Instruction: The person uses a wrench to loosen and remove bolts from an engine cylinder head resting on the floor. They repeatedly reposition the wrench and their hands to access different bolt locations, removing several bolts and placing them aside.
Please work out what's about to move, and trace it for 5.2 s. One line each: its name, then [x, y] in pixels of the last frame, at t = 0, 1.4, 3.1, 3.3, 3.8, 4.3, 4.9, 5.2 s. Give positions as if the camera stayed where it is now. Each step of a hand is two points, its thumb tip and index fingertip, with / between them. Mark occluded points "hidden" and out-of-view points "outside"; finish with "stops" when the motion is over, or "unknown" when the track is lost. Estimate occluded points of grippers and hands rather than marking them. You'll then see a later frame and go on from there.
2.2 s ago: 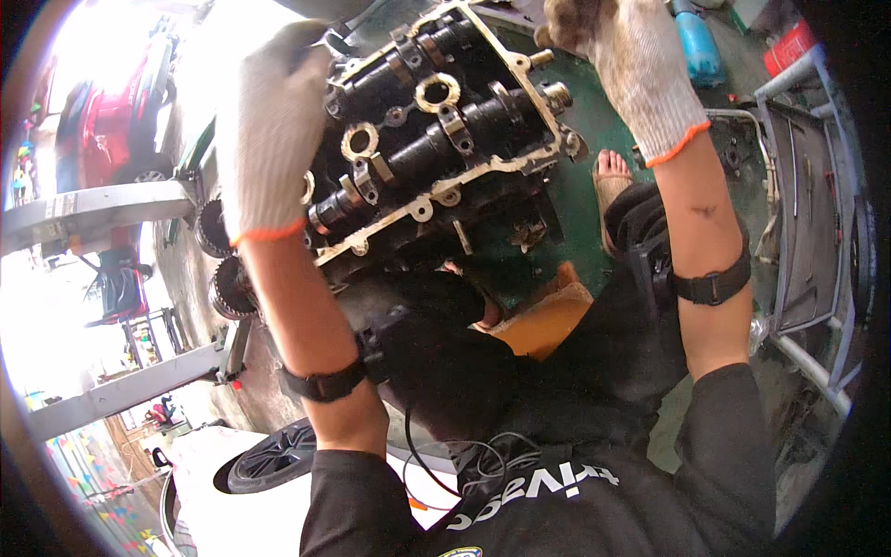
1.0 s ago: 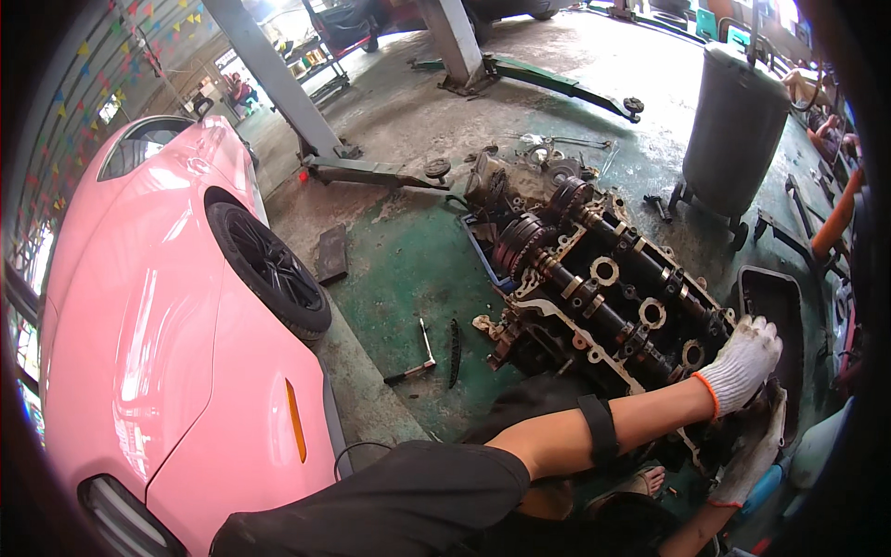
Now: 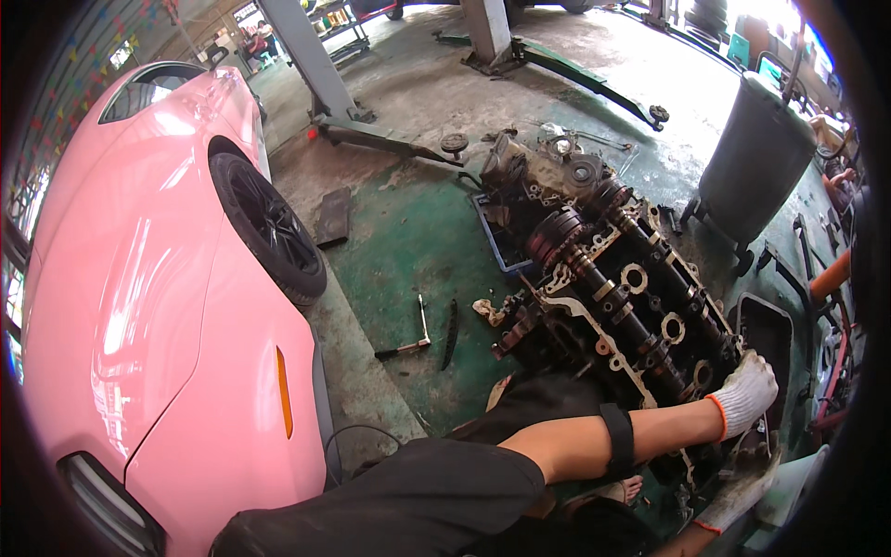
silver combination wrench: hidden hidden [756, 428] [755, 417] [748, 409] [742, 412] [749, 406] [750, 403]
left hand: [751, 405]/[755, 391] [742, 413]/[744, 400] [749, 396]/[748, 390] [749, 388]/[749, 381] [749, 365]/[755, 359] [746, 370]/[749, 361] [742, 370]/[745, 362] [738, 380]/[741, 371]
right hand: [773, 450]/[775, 430] [753, 457]/[753, 438] [767, 422]/[760, 426] [755, 427]/[758, 422] [746, 434]/[746, 427] [728, 438]/[742, 422] [744, 431]/[753, 420] [748, 425]/[759, 411]

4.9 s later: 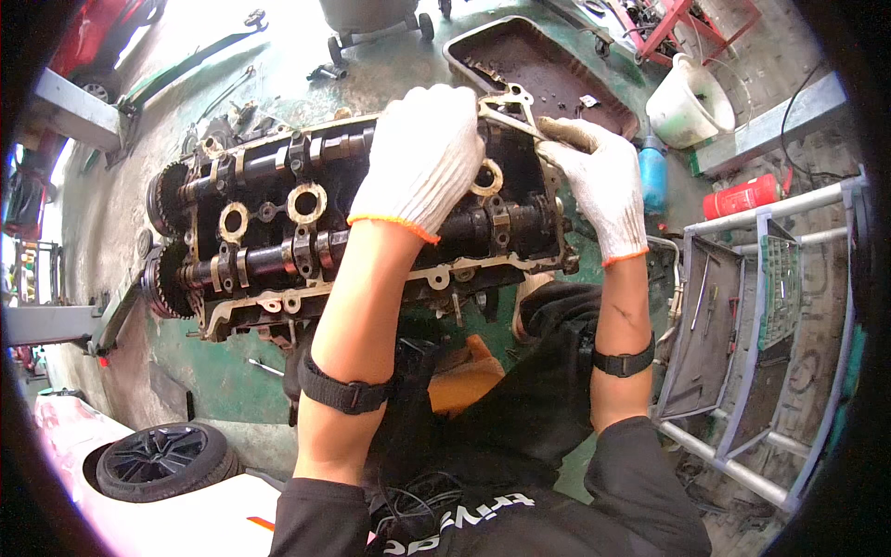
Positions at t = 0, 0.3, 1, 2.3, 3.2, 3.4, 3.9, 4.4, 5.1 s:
silver combination wrench: [519, 125] [516, 124] [563, 96] hidden hidden hidden [532, 108] [533, 126] [577, 80]
left hand: [456, 117]/[458, 104] [464, 128]/[458, 118] [520, 130]/[502, 103] [538, 129]/[524, 112] [595, 180]/[593, 157] [590, 178]/[588, 157] [573, 201]/[558, 173] [564, 226]/[559, 197] [485, 78]/[475, 63]
right hand: [543, 150]/[544, 128] [540, 142]/[539, 116] [565, 48]/[554, 62] [452, 53]/[437, 29] [437, 143]/[414, 132] [484, 151]/[469, 141] [581, 110]/[568, 95] [564, 150]/[558, 138] [607, 117]/[596, 100]

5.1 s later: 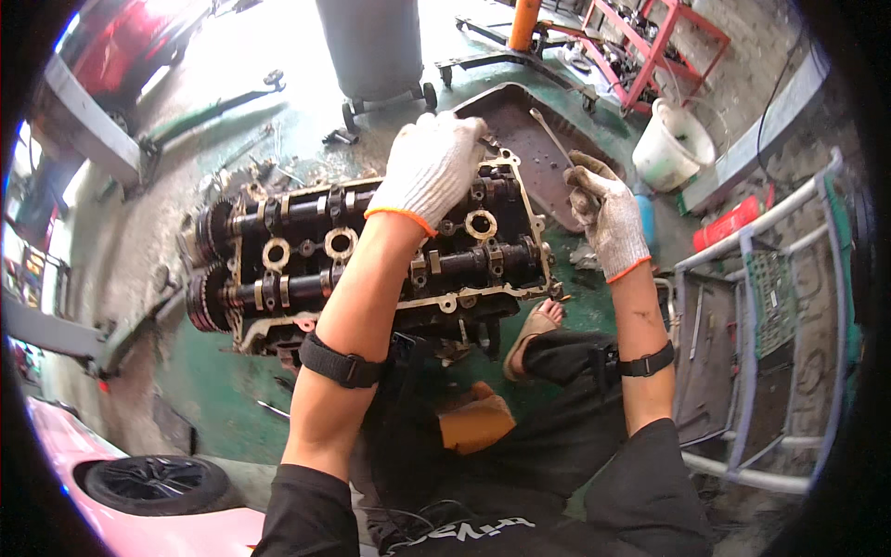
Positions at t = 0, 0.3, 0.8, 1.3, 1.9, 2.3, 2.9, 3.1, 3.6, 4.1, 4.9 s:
silver combination wrench: [555, 141] [540, 159] [522, 186] [517, 177] [527, 183] [527, 181] [524, 180] [521, 177] [515, 185] [508, 192] [528, 193]
left hand: [481, 146]/[473, 133] [477, 168]/[454, 168] [476, 168]/[458, 156] [480, 162]/[454, 150] [477, 168]/[455, 155] [468, 162]/[437, 160] [480, 167]/[452, 156] [480, 164]/[452, 170] [488, 168]/[479, 167] [474, 178]/[458, 177] [488, 176]/[469, 176]
right hand: [581, 168]/[573, 156] [564, 180]/[555, 173] [547, 206]/[535, 197] [540, 198]/[527, 187] [545, 198]/[531, 192] [543, 198]/[531, 190] [548, 198]/[534, 189] [551, 203]/[537, 192] [555, 196]/[543, 188] [531, 215]/[525, 202] [547, 214]/[545, 204]

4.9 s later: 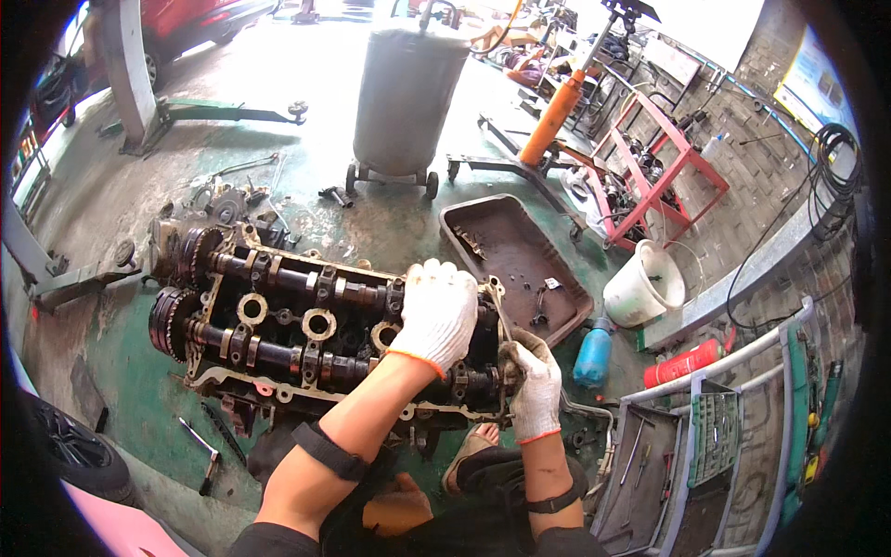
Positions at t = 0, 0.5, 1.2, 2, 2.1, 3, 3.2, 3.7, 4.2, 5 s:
silver combination wrench: [503, 319] [503, 319] [506, 320] [510, 316] [511, 308] [517, 300] stops
left hand: [472, 296]/[453, 291] [472, 292]/[450, 285] [478, 299]/[456, 286] [466, 284]/[460, 285] [475, 286]/[472, 285] [480, 284]/[474, 275] stops
right hand: [516, 343]/[515, 332] [516, 344]/[516, 332] [518, 344]/[517, 331] [525, 342]/[521, 328] [530, 337]/[527, 321] [536, 331]/[524, 318] stops

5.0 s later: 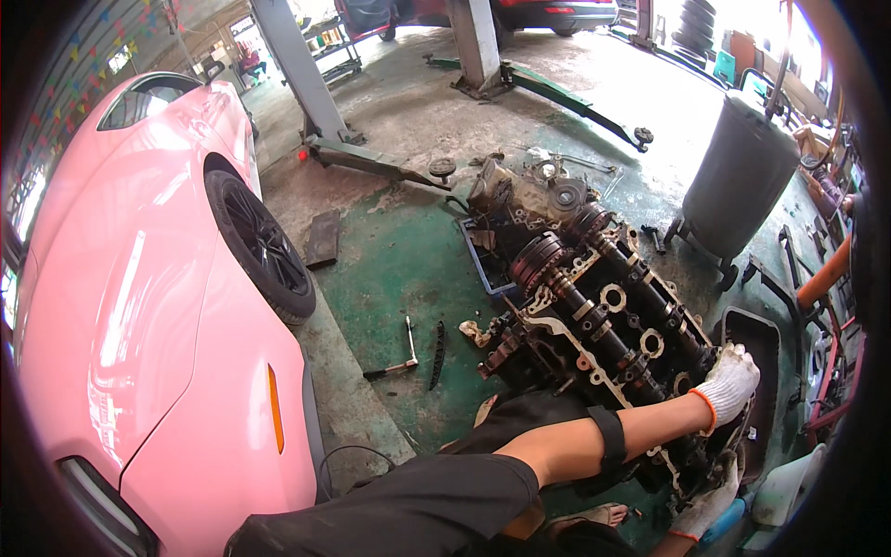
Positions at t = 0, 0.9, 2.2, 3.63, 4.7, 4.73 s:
silver combination wrench: [741, 425] [740, 431] [737, 427] hidden [702, 403] [702, 403]
left hand: [737, 395]/[738, 378] [739, 391]/[740, 378] [758, 400]/[742, 392] [649, 432]/[647, 411] [692, 366]/[695, 359] [691, 370]/[692, 362]
right hand: [735, 457]/[736, 442] [734, 458]/[733, 444] [731, 450]/[735, 438] [737, 451]/[735, 440] [712, 428]/[709, 418] [714, 429]/[712, 418]

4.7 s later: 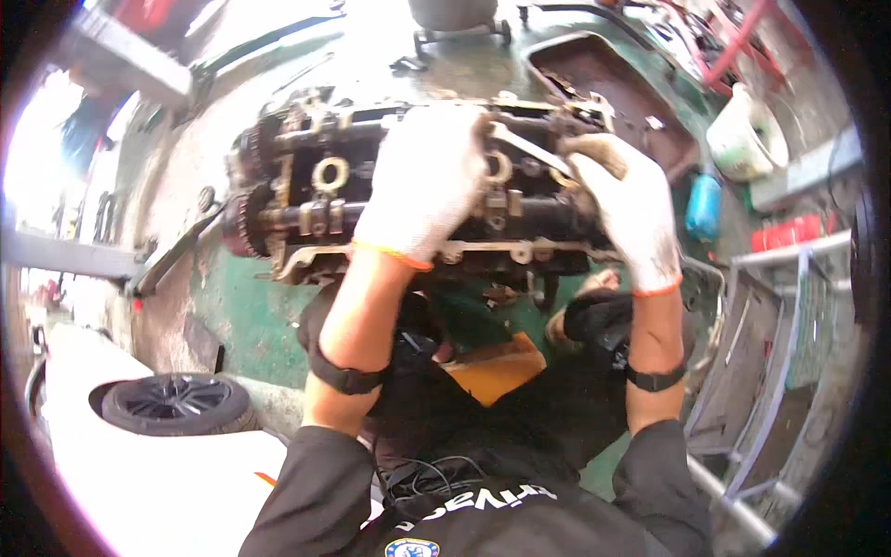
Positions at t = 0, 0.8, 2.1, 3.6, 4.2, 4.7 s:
silver combination wrench: [536, 152] hidden [477, 193] [506, 188] [550, 160] [577, 116]
left hand: [479, 140]/[477, 131] [521, 151]/[507, 134] [477, 103]/[449, 123] [472, 137]/[475, 128] [477, 134]/[481, 123] [433, 77]/[439, 77]
right hand: [578, 163]/[566, 154] [543, 222]/[537, 172] [456, 234]/[444, 223] [511, 228]/[495, 210] [586, 176]/[575, 163] [598, 86]/[596, 82]

